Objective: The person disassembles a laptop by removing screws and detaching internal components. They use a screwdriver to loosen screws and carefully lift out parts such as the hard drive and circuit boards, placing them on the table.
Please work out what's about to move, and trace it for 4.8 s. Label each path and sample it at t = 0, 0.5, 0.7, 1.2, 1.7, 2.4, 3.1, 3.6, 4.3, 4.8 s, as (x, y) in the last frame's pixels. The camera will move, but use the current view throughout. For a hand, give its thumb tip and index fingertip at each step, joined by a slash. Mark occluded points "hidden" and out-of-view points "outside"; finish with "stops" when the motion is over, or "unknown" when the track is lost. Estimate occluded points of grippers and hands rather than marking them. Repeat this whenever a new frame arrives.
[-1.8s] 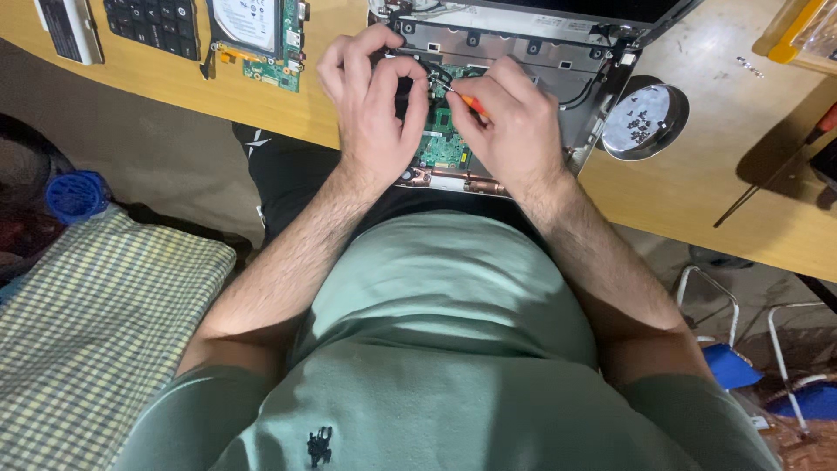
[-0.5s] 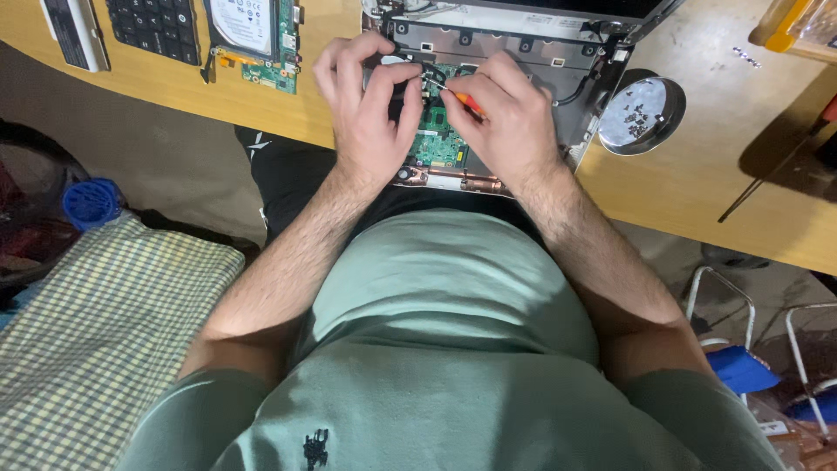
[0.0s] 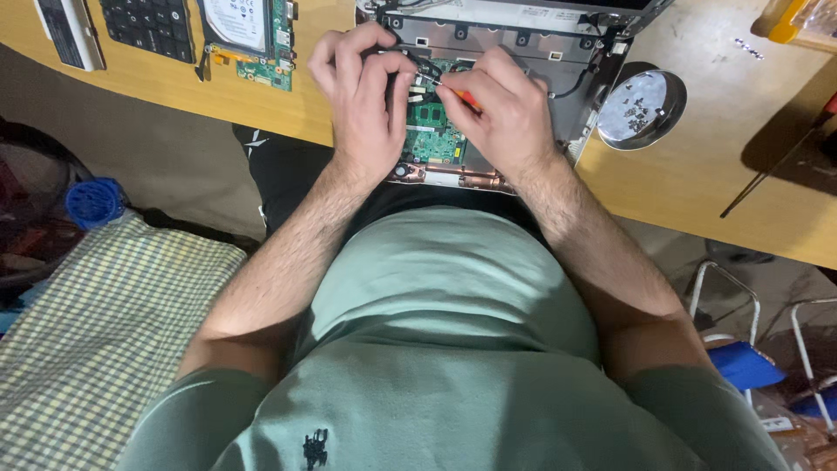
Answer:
small orange-handled screwdriver: (464, 97) (474, 107) (473, 112) (436, 98) (376, 65) (356, 64) (356, 53) (350, 55) (342, 57) (349, 51)
left hand: (400, 66)/(409, 69) (379, 78)/(387, 58) (377, 93)/(364, 59) (376, 91)/(336, 42) (380, 85)/(351, 38) (380, 83)/(347, 38) (382, 88)/(348, 40) (385, 87)/(356, 37) (377, 86)/(348, 42) (373, 87)/(342, 46)
right hand: (443, 82)/(448, 82) (451, 94)/(454, 88) (450, 103)/(455, 95) (421, 103)/(427, 82) (373, 64)/(365, 57) (364, 63)/(347, 61) (332, 63)/(354, 23) (335, 52)/(347, 28) (329, 78)/(319, 28) (313, 55)/(344, 29)

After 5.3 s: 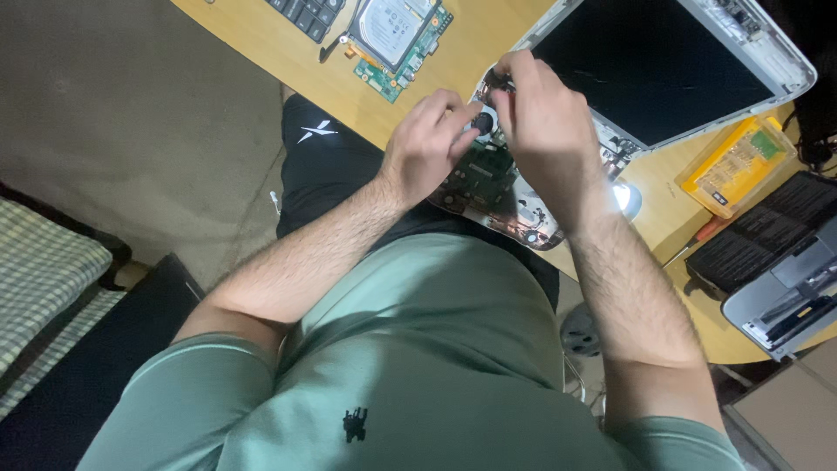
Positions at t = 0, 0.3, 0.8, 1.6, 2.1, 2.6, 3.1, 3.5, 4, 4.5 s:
small orange-handled screwdriver: (506, 97) (503, 98) (509, 103) (518, 110) (512, 109) (510, 107) (508, 109) (508, 109) (538, 137) (563, 184)
left hand: (472, 127)/(477, 106) (473, 125)/(471, 112) (475, 127)/(474, 105) (473, 127)/(473, 109) (474, 126)/(474, 105) (472, 126)/(475, 104) (472, 127)/(472, 107) (472, 125)/(473, 109) (474, 130)/(468, 114) (514, 156)/(520, 152)
right hand: (496, 92)/(500, 77) (474, 98)/(502, 71) (498, 92)/(504, 78) (514, 113)/(516, 87) (506, 114)/(506, 85) (510, 114)/(504, 82) (509, 117)/(499, 85) (509, 117)/(500, 84) (536, 135)/(547, 112) (552, 177)/(575, 165)

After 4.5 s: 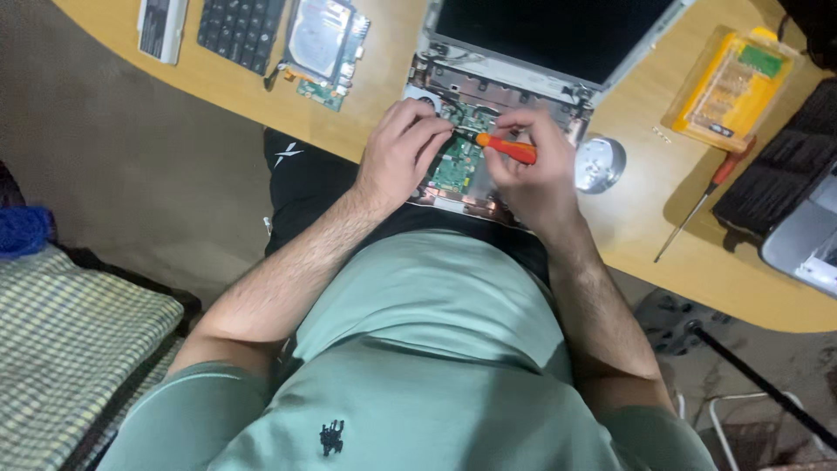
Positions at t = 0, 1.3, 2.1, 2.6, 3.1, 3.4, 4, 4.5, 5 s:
small orange-handled screwdriver: (500, 145) (522, 178) (506, 180) (608, 180) (495, 146) (478, 124) (433, 129) (417, 129) (394, 127)
left hand: (447, 131)/(452, 125) (482, 155)/(490, 145) (469, 175)/(487, 151) (422, 144)/(416, 133) (437, 194)/(428, 154) (423, 208)/(418, 147) (416, 204)/(416, 144) (425, 197)/(415, 142) (420, 176)/(417, 144)
right hand: (488, 141)/(503, 123) (510, 185)/(521, 152) (491, 179)/(495, 172) (593, 172)/(609, 166) (476, 152)/(481, 133) (466, 128)/(471, 108) (425, 126)/(423, 124) (413, 128)/(404, 120) (380, 122)/(376, 101)

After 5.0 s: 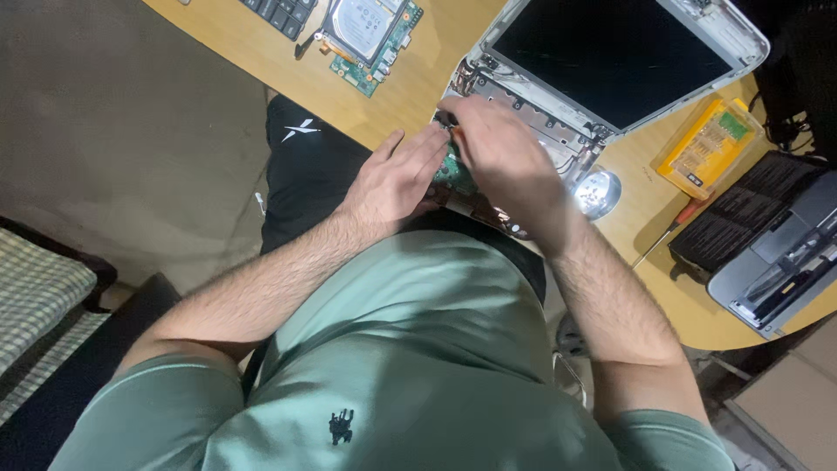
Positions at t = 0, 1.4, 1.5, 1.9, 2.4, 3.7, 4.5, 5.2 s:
small orange-handled screwdriver: (458, 132) (458, 130) (458, 130) (457, 132) (455, 128) (459, 127) (456, 128) (516, 168)
left hand: (440, 178)/(445, 146) (438, 196)/(446, 146) (443, 194)/(445, 146) (427, 198)/(444, 147) (426, 198)/(437, 155) (422, 179)/(444, 148) (432, 193)/(443, 149) (452, 179)/(455, 143)
right hand: (445, 124)/(446, 102) (438, 127)/(458, 100) (449, 114)/(450, 101) (463, 127)/(451, 111) (428, 135)/(464, 110) (435, 119)/(480, 101) (422, 133)/(473, 109) (513, 176)/(514, 173)

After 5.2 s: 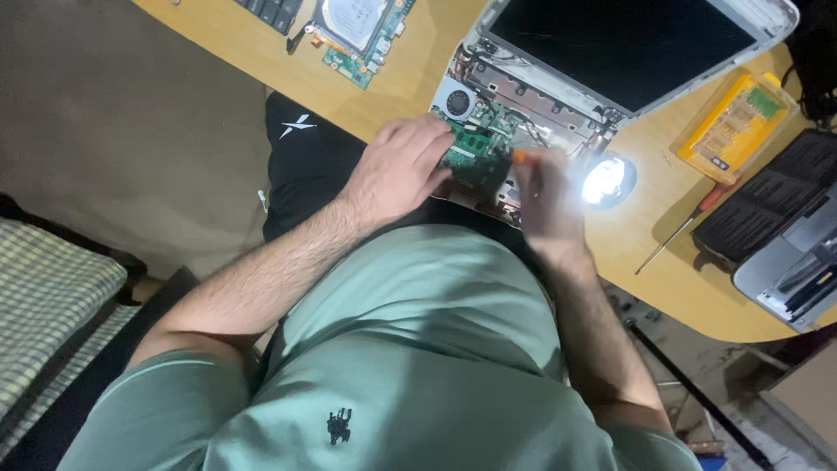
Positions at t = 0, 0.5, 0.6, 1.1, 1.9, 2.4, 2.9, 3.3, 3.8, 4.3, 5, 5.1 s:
small orange-handled screwdriver: (521, 157) (532, 208) (531, 208) (537, 208) (528, 204) (526, 202) (529, 203) (528, 203) (530, 203) (528, 203) (505, 174) (490, 161)
laptop cooling fan: (455, 101) (475, 108) (475, 107) (472, 105) (467, 102) (464, 104) stops
left hand: (453, 171)/(454, 134) (459, 119)/(465, 91) (454, 115)/(463, 91) (468, 103)/(471, 92) (448, 123)/(448, 74) (445, 123)/(450, 73) (451, 121)/(448, 80) (454, 125)/(463, 71) (457, 106)/(466, 83) (465, 93)/(472, 86) (439, 125)/(478, 93) (439, 129)/(479, 90)
right hand: (517, 166)/(519, 162) (531, 204)/(534, 200) (534, 205)/(533, 203) (536, 204)/(534, 203) (525, 202)/(528, 199) (522, 200)/(528, 199) (525, 197)/(528, 200) (524, 198)/(528, 200) (526, 197)/(530, 201) (525, 197)/(529, 201) (494, 178)/(495, 166) (483, 165)/(486, 156)

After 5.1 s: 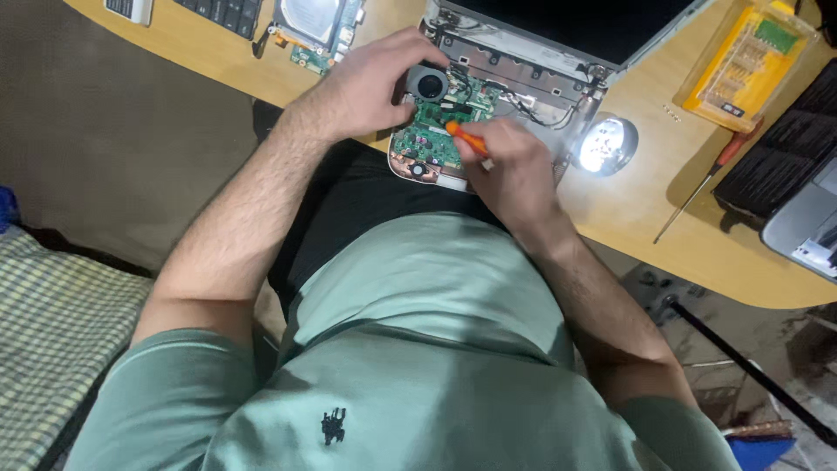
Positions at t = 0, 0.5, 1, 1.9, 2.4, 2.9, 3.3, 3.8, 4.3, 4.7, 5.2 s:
small orange-handled screwdriver: (466, 136) (445, 122) (424, 121) (432, 115) (436, 111) (430, 110) (430, 110) (429, 114) (549, 136) (553, 145) (537, 155)
laptop cooling fan: (428, 85) (430, 87) (428, 87) (434, 82) (433, 82) (433, 82) (434, 79) (436, 78) (426, 64) (392, 64) (428, 116)
left hand: (412, 110)/(445, 63) (410, 105)/(445, 71) (408, 103)/(442, 69) (437, 73)/(437, 60) (441, 70)/(438, 64) (440, 68)/(436, 61) (443, 65)/(440, 57) (441, 65)/(440, 57) (421, 50)/(433, 42) (393, 75)/(415, 47) (417, 130)/(440, 105)
right hand: (458, 141)/(461, 131) (441, 125)/(443, 119) (426, 120)/(425, 120) (441, 134)/(416, 109) (414, 118)/(438, 85) (424, 111)/(432, 95) (428, 111)/(431, 102) (433, 115)/(429, 109) (565, 143)/(550, 124) (553, 142)/(545, 147) (536, 159)/(537, 147)

